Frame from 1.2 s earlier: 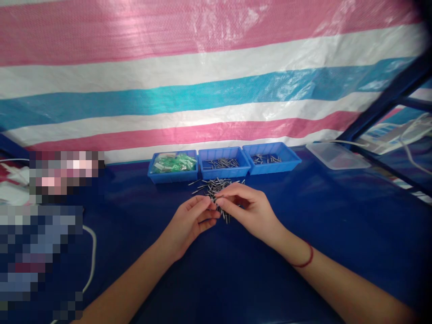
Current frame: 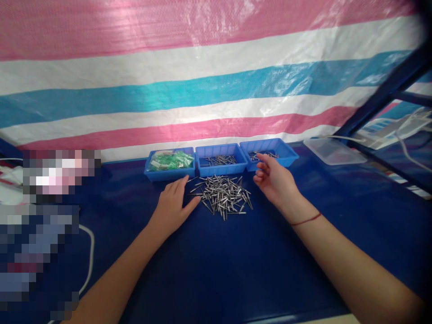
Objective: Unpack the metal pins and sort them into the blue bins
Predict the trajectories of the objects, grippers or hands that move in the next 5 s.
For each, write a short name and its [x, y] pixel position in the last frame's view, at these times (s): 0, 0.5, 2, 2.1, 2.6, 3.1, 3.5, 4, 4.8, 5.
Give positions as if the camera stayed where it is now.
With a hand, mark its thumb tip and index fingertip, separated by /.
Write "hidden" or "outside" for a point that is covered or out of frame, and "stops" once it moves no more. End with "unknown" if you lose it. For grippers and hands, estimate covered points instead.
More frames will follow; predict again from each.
silver metal pin: hidden hidden hidden hidden hidden hidden [192, 194] [174, 200] [210, 201] [210, 203]
left hand: [199, 198]/[191, 177] [196, 197]/[200, 191] [208, 202]/[210, 198] [210, 202]/[212, 197] [206, 201]/[206, 198] [206, 202]/[202, 188] [178, 191]/[180, 183] [167, 198]/[170, 201] [212, 206]/[215, 210] [213, 208]/[215, 208]
right hand: [260, 155]/[260, 157] [237, 173]/[232, 168] [214, 198]/[211, 198] [214, 199]/[210, 199] [217, 200]/[210, 200] [215, 197]/[208, 198] [261, 153]/[255, 153] [237, 169]/[231, 179] [214, 204]/[210, 206] [216, 204]/[211, 205]

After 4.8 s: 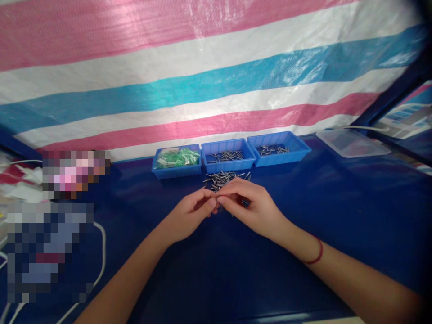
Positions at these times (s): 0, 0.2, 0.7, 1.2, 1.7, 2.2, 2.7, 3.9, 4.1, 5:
silver metal pin: [217, 197] [218, 199] [235, 158] hidden hidden hidden hidden hidden hidden hidden
silver metal pin: [209, 206] [209, 206] [209, 206] [213, 201] [217, 197] [219, 196] [210, 195] hidden hidden hidden
silver metal pin: hidden hidden hidden hidden hidden hidden hidden [207, 200] [209, 198] [215, 194]
left hand: [219, 202]/[222, 206] [220, 205]/[222, 204] [211, 196]/[210, 183] [211, 210]/[209, 208] [217, 202]/[218, 203] [219, 202]/[219, 200] [214, 199]/[214, 197] [204, 200]/[204, 202] [205, 198]/[204, 200] [212, 197]/[212, 195]
right hand: [221, 200]/[217, 203] [223, 200]/[219, 201] [241, 168]/[240, 172] [263, 157]/[259, 158] [219, 199]/[215, 199] [220, 198]/[216, 197] [219, 198]/[215, 198] [241, 168]/[238, 173] [225, 191]/[223, 195] [217, 202]/[213, 204]

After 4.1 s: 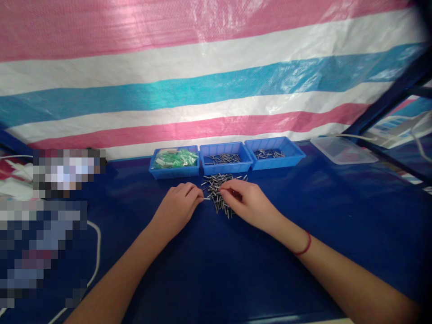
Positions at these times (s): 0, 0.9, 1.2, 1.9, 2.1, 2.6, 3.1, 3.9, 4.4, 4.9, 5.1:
silver metal pin: hidden hidden hidden hidden hidden hidden [207, 207] [211, 211] [216, 229] [217, 228] [216, 207]
left hand: [202, 199]/[201, 200] [209, 198]/[210, 195] [209, 198]/[211, 196] [209, 199]/[210, 189] [200, 193]/[201, 187] [198, 196]/[198, 195] [204, 196]/[210, 197] [211, 210]/[208, 212] [216, 233]/[214, 228] [216, 229]/[213, 227] [214, 211]/[213, 213]
right hand: [222, 192]/[219, 196] [214, 203]/[209, 205] [216, 201]/[214, 202] [232, 176]/[234, 186] [269, 151]/[267, 155] [252, 163]/[249, 164] [218, 196]/[219, 202] [220, 201]/[218, 209] [223, 202]/[216, 205] [224, 201]/[217, 206] [226, 207]/[218, 210]

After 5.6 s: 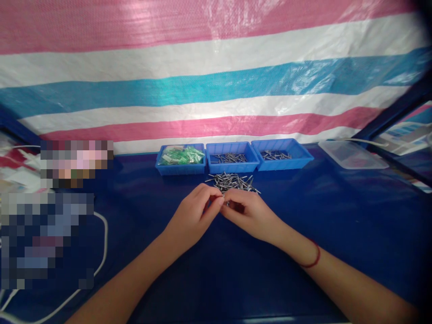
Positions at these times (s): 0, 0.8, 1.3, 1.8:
silver metal pin: [224, 202] [223, 197] [223, 194] [217, 192]
left hand: [221, 200]/[222, 202] [223, 200]/[225, 208] [224, 200]/[225, 198] [219, 196]/[219, 190]
right hand: [220, 206]/[225, 215] [227, 197]/[224, 198] [227, 196]/[224, 195] [228, 197]/[222, 193]

